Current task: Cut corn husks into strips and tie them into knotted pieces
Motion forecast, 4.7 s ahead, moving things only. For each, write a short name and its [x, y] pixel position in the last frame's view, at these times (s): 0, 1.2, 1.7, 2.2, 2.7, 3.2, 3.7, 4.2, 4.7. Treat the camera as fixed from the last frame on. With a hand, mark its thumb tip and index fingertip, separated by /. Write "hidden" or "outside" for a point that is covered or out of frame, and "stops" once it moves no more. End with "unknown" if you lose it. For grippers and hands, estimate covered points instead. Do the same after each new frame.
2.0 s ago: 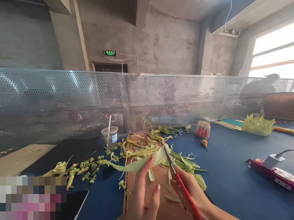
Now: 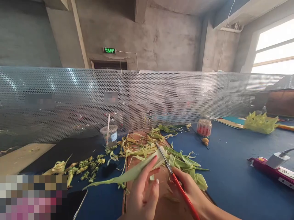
red and yellow handled scissors: [176, 180] [183, 159] [180, 164] [177, 160] [175, 158] [182, 148] [181, 168] [177, 174] [174, 185]
long pale green corn husk: [133, 172] [138, 160] [137, 162] [141, 165] [151, 168] [151, 165] [140, 154] [143, 146] [141, 137]
left hand: [156, 179]/[155, 159] [139, 167]/[141, 159] [141, 168]/[144, 161] [152, 168]/[152, 170] [158, 175]/[153, 160] [155, 168]/[149, 163] [141, 157]/[137, 147] [143, 149]/[143, 145] [141, 146]/[144, 137]
right hand: [167, 182]/[173, 186] [167, 173]/[166, 170] [172, 209]/[173, 216] unknown

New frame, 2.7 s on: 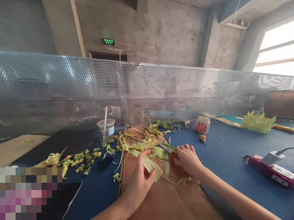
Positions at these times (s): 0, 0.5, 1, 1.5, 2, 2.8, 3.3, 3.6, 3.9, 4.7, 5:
red and yellow handled scissors: [172, 154] [179, 144] [178, 164] [174, 169] [171, 180] [168, 184] stops
long pale green corn husk: [148, 163] [148, 159] [136, 149] [141, 141] [139, 131] [144, 131] [145, 132] stops
left hand: [155, 170]/[150, 155] [151, 163]/[145, 158] [138, 152]/[134, 142] [140, 144]/[140, 140] [138, 140]/[141, 131] [144, 147]/[149, 135] [147, 148]/[151, 138] stops
right hand: [176, 158]/[178, 155] [178, 144]/[178, 142] [171, 167]/[174, 166] [164, 173]/[167, 168] [163, 186]/[167, 182] [160, 195]/[163, 184] [159, 195]/[165, 185] [160, 196]/[163, 183] [159, 199]/[162, 182] [162, 186]/[165, 187] [162, 187]/[164, 187]

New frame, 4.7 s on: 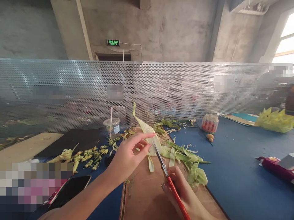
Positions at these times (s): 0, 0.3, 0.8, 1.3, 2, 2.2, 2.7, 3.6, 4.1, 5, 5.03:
red and yellow handled scissors: [170, 182] [170, 181] [170, 182] [170, 180] [186, 167] stops
long pale green corn husk: [147, 130] [148, 131] [148, 131] [146, 129] [147, 156] [145, 157] [142, 153] [146, 154] [146, 156] [135, 158] [135, 158]
left hand: [148, 146]/[154, 136] [148, 147]/[155, 137] [150, 148]/[155, 138] [147, 145]/[152, 134] [145, 161]/[148, 149] [143, 163]/[145, 146] [144, 165]/[141, 160] [142, 174]/[141, 173] [142, 176]/[141, 176] [129, 161]/[127, 160] [129, 161]/[127, 160]
right hand: [164, 183]/[168, 184] [164, 184]/[167, 184] [163, 187]/[168, 185] [162, 185]/[167, 181] [155, 156]/[158, 159] [145, 169]/[150, 168] [144, 171]/[148, 168] [145, 171]/[148, 175] [146, 172]/[149, 177] unknown

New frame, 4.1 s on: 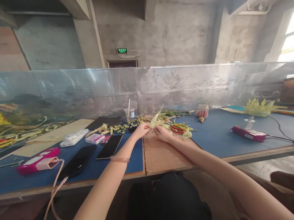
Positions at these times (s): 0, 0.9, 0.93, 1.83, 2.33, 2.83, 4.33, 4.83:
long pale green corn husk: [154, 120] [147, 124] [148, 124] [155, 119] [157, 119] [155, 123] [158, 126] [159, 124]
left hand: [152, 129]/[152, 131] [144, 125]/[143, 125] [144, 125]/[143, 125] [154, 127]/[152, 128] [155, 128]/[157, 130] [154, 129]/[155, 130] [157, 135]/[157, 125] [157, 136]/[160, 128]

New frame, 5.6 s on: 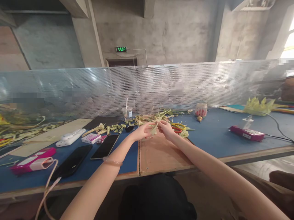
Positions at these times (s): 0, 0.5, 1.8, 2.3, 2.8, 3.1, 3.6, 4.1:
long pale green corn husk: [155, 126] [156, 130] [156, 129] [156, 128] [156, 130] [156, 130] [156, 132] [152, 132]
left hand: [154, 136]/[156, 124] [153, 139]/[158, 128] [153, 138]/[157, 128] [152, 137]/[156, 128] [153, 138]/[157, 128] [153, 139]/[158, 127] [152, 140]/[159, 133] [151, 134]/[156, 129]
right hand: [157, 123]/[159, 126] [161, 120]/[159, 121] [170, 113]/[162, 119] [161, 125]/[163, 123] [162, 123]/[163, 123] [162, 122]/[162, 123] [161, 122]/[162, 123] [173, 127]/[176, 125]

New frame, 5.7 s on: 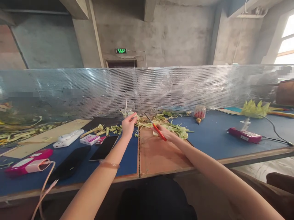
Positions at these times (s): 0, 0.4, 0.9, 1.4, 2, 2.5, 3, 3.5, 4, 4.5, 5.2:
red and yellow handled scissors: [156, 128] [154, 130] [154, 131] [154, 130] [155, 130] [154, 130] [154, 131] [153, 132] [163, 133] [163, 137] hidden
long pale green corn husk: [131, 114] [131, 114] [135, 116] [136, 116] [136, 117] [138, 118] [137, 119] [136, 119] [146, 123] [149, 124] [152, 124]
left hand: [137, 118]/[136, 113] [136, 117]/[135, 113] [140, 119]/[139, 114] [141, 119]/[139, 114] [142, 120]/[140, 113] [142, 121]/[140, 114] [141, 122]/[139, 115] [138, 121]/[136, 115] [146, 127]/[147, 118] [150, 130]/[147, 118] [151, 128]/[149, 135]

